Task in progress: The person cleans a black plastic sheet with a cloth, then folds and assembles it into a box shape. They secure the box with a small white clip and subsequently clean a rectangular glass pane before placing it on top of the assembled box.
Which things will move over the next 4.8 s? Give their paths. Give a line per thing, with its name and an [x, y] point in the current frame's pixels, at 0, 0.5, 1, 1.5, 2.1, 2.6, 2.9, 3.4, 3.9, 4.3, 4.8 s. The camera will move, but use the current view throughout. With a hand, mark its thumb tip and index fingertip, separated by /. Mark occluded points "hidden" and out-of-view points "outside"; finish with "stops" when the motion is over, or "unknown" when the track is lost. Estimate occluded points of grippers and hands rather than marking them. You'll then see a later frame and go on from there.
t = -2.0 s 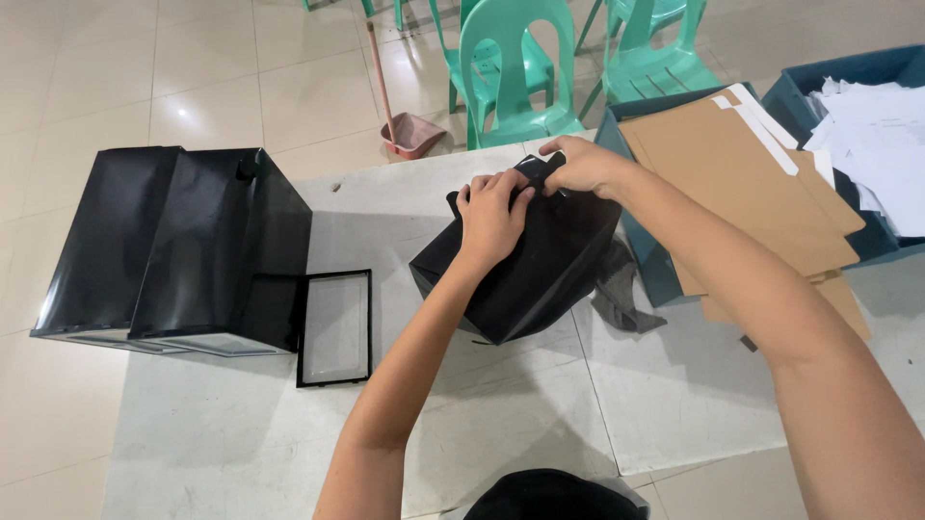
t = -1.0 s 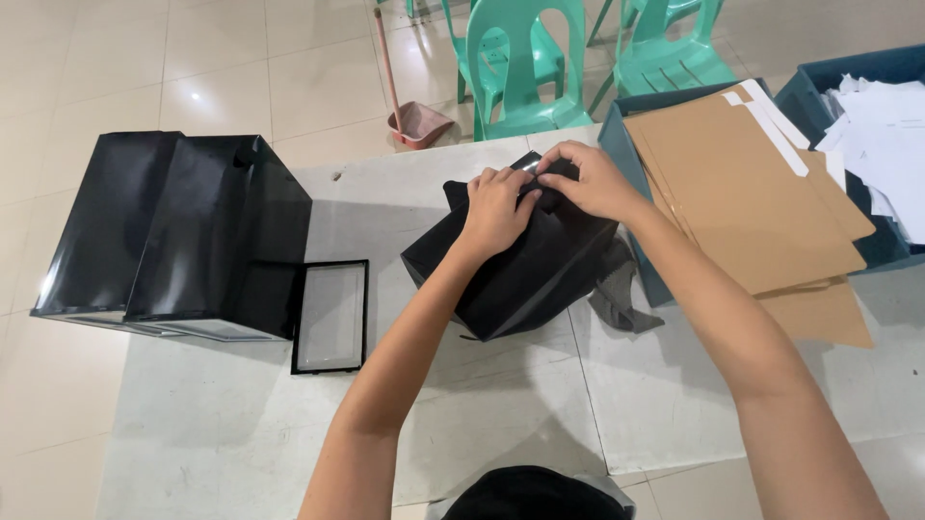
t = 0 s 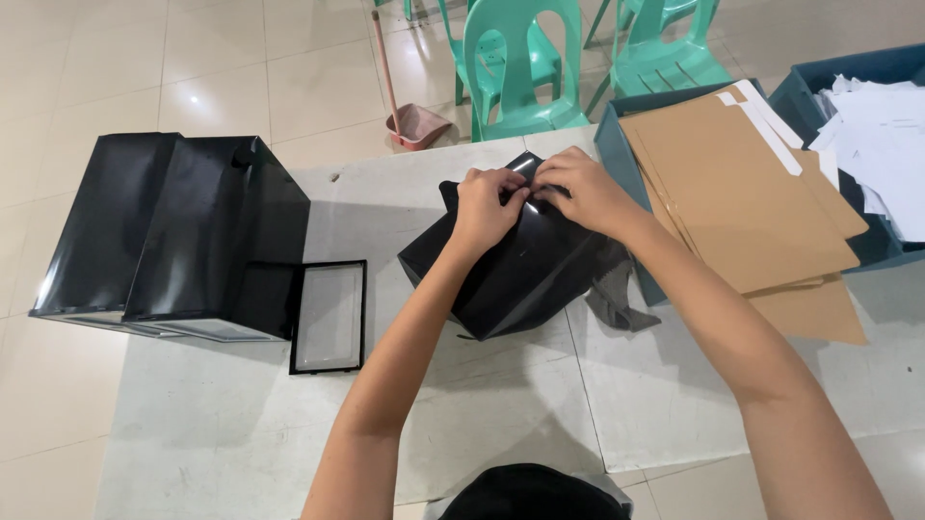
black plastic folding box: [513, 251] [510, 251] [509, 237] [511, 233] [509, 240] [508, 248] [504, 242] [508, 235] stops
left hand: [525, 192]/[522, 181] [519, 195]/[514, 180] [458, 242]/[459, 220] [444, 244]/[449, 232] [426, 241]/[439, 240] [423, 282]/[440, 226] [431, 272]/[436, 221] [432, 263]/[452, 234] [442, 267]/[459, 238] [462, 263]/[460, 241] [459, 239]/[457, 236]
right hand: [541, 199]/[537, 188] [534, 189]/[536, 177] [532, 176]/[534, 172] [495, 221]/[496, 186] [477, 272]/[475, 259] [477, 274]/[456, 245] [480, 245]/[467, 226] [487, 235]/[469, 221] [482, 243]/[461, 229] [484, 242]/[483, 234] [476, 250]/[471, 239]

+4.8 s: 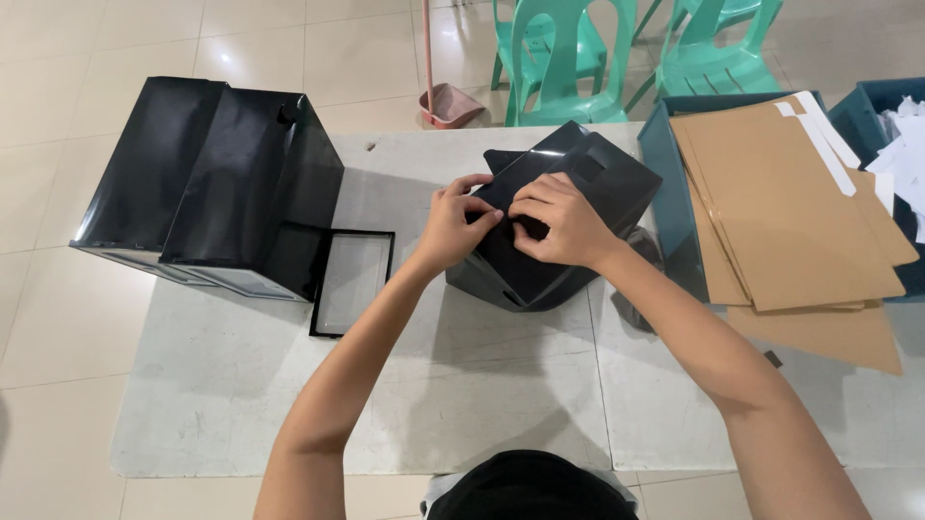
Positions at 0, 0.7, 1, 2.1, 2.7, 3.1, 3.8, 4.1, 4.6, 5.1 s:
black plastic folding box: [551, 220] [556, 221] [557, 222] [494, 175] [493, 202] [453, 221] [502, 243] [507, 229] [514, 215] [516, 221]
left hand: [498, 219]/[495, 215] [485, 203]/[482, 197] [483, 203]/[486, 207] [442, 286]/[430, 229] [478, 297]/[417, 222] [455, 258]/[393, 223] [379, 180]/[402, 205] [395, 165]/[413, 178] [414, 201]/[448, 212] [417, 218]/[454, 215]
right hand: [519, 229]/[516, 217] [549, 192]/[558, 160] [618, 171]/[651, 138] [569, 234]/[579, 195] [525, 273]/[553, 211] [529, 256]/[543, 260] [569, 248]/[570, 235] [557, 250]/[562, 237] [551, 251]/[562, 227] [549, 264]/[563, 232]

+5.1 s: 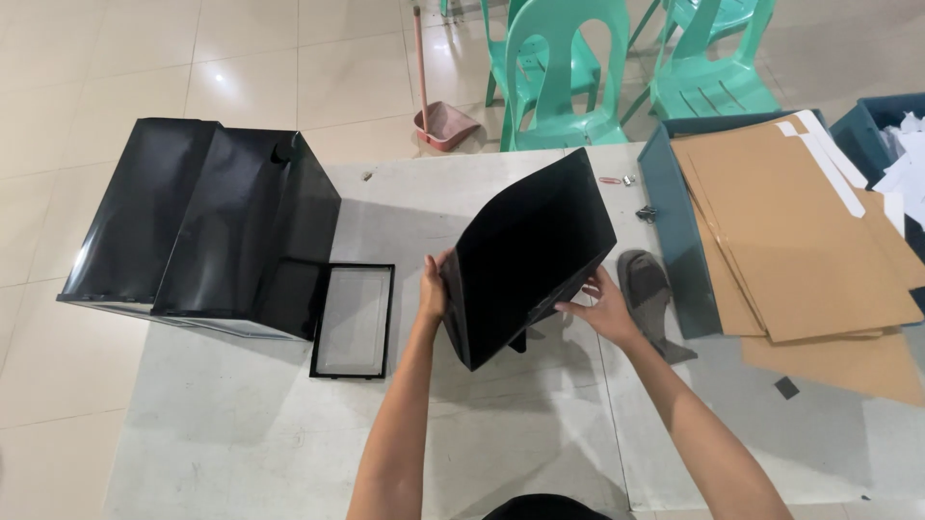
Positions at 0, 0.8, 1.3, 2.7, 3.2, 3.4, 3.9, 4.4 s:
black plastic folding box: [526, 256] [530, 259] [527, 262] [623, 225] [597, 239] [576, 233] [563, 223] [574, 240]
left hand: [424, 256]/[462, 249] [429, 253]/[456, 243] [451, 241]/[465, 234] [535, 274]/[504, 209] [556, 348]/[507, 307] [563, 348]/[506, 313] [559, 310]/[498, 300] [550, 325]/[485, 291]
right hand: [562, 300]/[576, 266] [560, 308]/[572, 263] [577, 302]/[588, 258] [719, 278]/[726, 281] [681, 252]/[705, 236] [647, 280]/[672, 237] [628, 300]/[656, 260] [626, 328]/[661, 281]

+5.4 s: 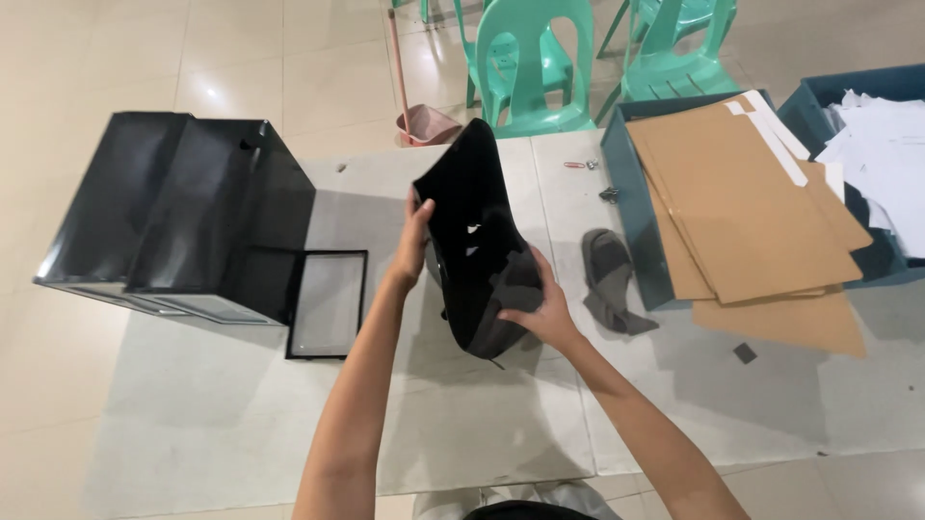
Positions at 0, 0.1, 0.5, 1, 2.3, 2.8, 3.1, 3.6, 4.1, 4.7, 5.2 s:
black plastic folding box: [477, 243] [474, 245] [459, 263] [456, 232] [478, 230] [504, 241] [477, 232] [461, 245] [442, 223] [485, 212] [502, 213]
left hand: [423, 203]/[410, 186] [429, 208]/[420, 189] [462, 215]/[460, 188] [383, 260]/[405, 226] [441, 317]/[435, 304] [432, 304]/[434, 297] [422, 289]/[425, 269] [421, 272]/[411, 259] [404, 258]/[397, 256] [457, 292]/[433, 248] [454, 303]/[437, 266]
right hand: [499, 318]/[528, 246] [487, 315]/[528, 240] [449, 321]/[486, 242] [470, 300]/[484, 285] [463, 313]/[495, 279] [514, 294]/[579, 206] [488, 302]/[499, 235] [462, 253]/[483, 184] [482, 246]/[534, 176] [566, 223]/[562, 199] [514, 212]/[530, 176]

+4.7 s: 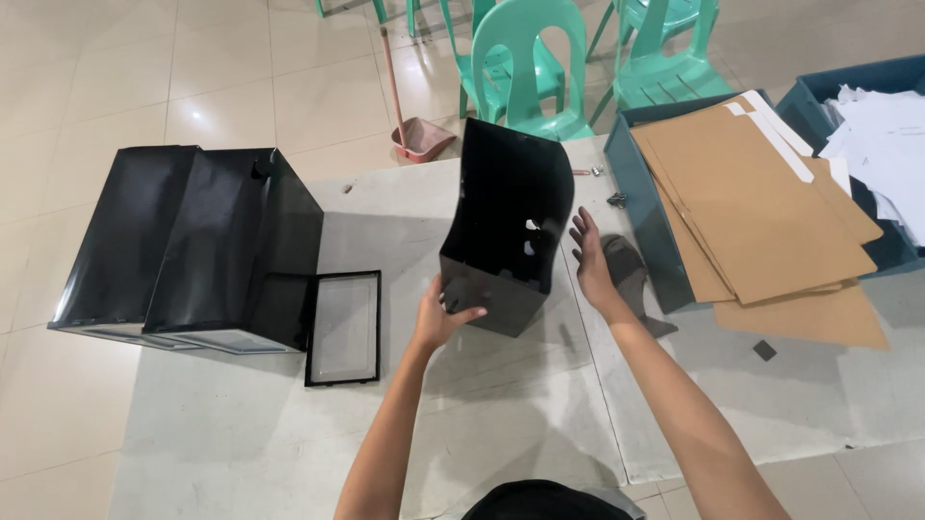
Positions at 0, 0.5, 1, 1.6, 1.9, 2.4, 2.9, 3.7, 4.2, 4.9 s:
black plastic folding box: [506, 228] [522, 227] [551, 219] [522, 247] stops
clear pane with black frame: [344, 328] [344, 328] [344, 328] [416, 342] [427, 364] [422, 350] [659, 478] [670, 382] [777, 428] [738, 365]
gray cloth: [627, 277] [627, 277] [626, 271] [625, 269] [631, 312] [690, 382] outside outside outside outside
left hand: [484, 310]/[455, 267] [480, 321]/[459, 284] [381, 340]/[366, 329] [421, 359]/[420, 351] [421, 372]/[408, 360] [431, 376]/[389, 343] [621, 476]/[597, 410] [659, 403]/[605, 354] [721, 429]/[698, 365] [647, 369]/[650, 357]
right hand: [592, 234]/[583, 209] [553, 235]/[565, 197] [637, 252]/[639, 215] [599, 305]/[606, 267] [605, 328]/[624, 286] [676, 351]/[663, 328] [652, 383]/[679, 334] [710, 460]/[695, 432] [800, 362]/[779, 328] outside

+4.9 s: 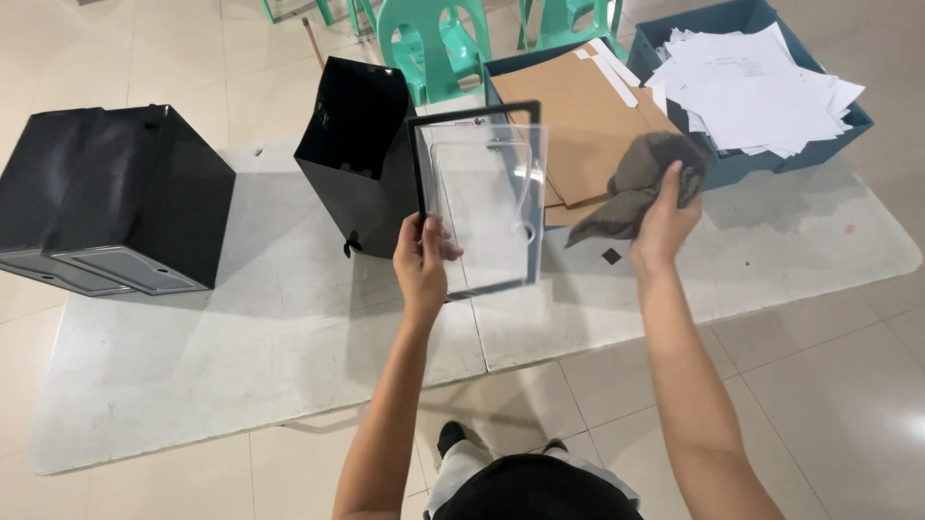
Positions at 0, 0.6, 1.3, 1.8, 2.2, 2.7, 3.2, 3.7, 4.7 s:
clear pane with black frame: [480, 199] [489, 225] [484, 232] [463, 215] [477, 194] [516, 238] [520, 274] [477, 225] [507, 217]
gray cloth: [643, 185] [561, 236] [553, 264] [549, 273] [510, 264] [503, 201] [500, 216] [521, 217] [580, 246]
left hand: [430, 222]/[440, 220] [446, 225]/[459, 232] [461, 238]/[455, 240] [462, 237]/[428, 219] [480, 213]/[458, 185] [467, 226]/[461, 198] [480, 258]/[476, 232] [434, 231]/[436, 204] [433, 174]/[475, 168]
right hand: [677, 164]/[668, 154] [586, 211]/[604, 185] [567, 208]/[540, 204] [508, 222]/[522, 212] [485, 265]/[489, 235] [472, 270]/[481, 210] [492, 238]/[494, 207] [519, 210]/[529, 183] [570, 252]/[573, 239]

